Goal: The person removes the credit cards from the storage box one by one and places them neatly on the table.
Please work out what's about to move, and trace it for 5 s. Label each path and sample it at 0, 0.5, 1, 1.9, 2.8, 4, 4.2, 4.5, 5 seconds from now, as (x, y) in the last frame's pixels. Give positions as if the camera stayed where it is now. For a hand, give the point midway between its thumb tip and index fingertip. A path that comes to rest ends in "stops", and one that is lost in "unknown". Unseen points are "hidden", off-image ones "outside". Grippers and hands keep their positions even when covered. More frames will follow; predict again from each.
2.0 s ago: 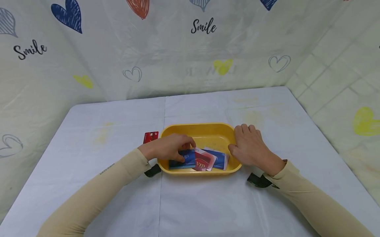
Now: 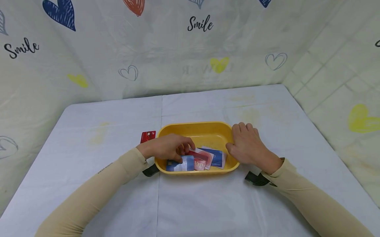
dark blue VIP card: (180, 163) (181, 162) (182, 162) (183, 162) (185, 163) (191, 152) (191, 150) (191, 148) (188, 146)
left hand: (194, 157) (194, 156) (195, 156) (196, 156) (195, 157) (194, 146) (194, 144) (193, 143) (190, 141)

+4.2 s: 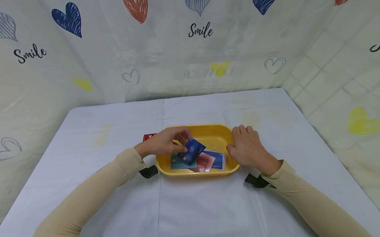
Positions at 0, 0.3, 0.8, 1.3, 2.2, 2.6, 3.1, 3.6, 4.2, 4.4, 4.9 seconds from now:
dark blue VIP card: (192, 151) (191, 150) (189, 148) (186, 146) (181, 143) (180, 142) (175, 140) (168, 139) (161, 138) (158, 138) (152, 139)
left hand: (194, 146) (194, 145) (191, 142) (187, 140) (182, 137) (180, 136) (175, 134) (168, 133) (160, 132) (157, 132) (151, 133)

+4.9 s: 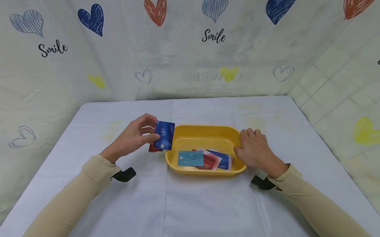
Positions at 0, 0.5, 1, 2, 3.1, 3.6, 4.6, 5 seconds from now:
dark blue VIP card: (164, 136) (159, 135) (155, 135) (148, 135) (144, 136) stops
left hand: (163, 130) (158, 130) (154, 130) (148, 130) (144, 130) (142, 130) stops

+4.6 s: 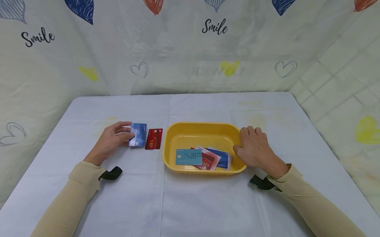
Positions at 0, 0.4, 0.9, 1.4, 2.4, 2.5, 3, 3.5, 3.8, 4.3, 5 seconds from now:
dark blue VIP card: (138, 135) (139, 136) (140, 137) (140, 138) (144, 141) stops
left hand: (137, 128) (137, 129) (139, 131) (139, 132) (137, 127) (137, 127) (138, 121) (145, 117) (149, 116) (156, 115) (166, 116)

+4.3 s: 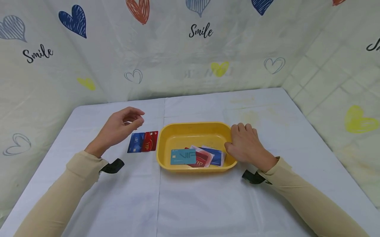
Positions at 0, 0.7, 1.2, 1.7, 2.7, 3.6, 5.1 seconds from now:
left hand: (148, 118) (157, 118) (166, 119) (174, 121) (188, 128) (194, 136) (195, 149)

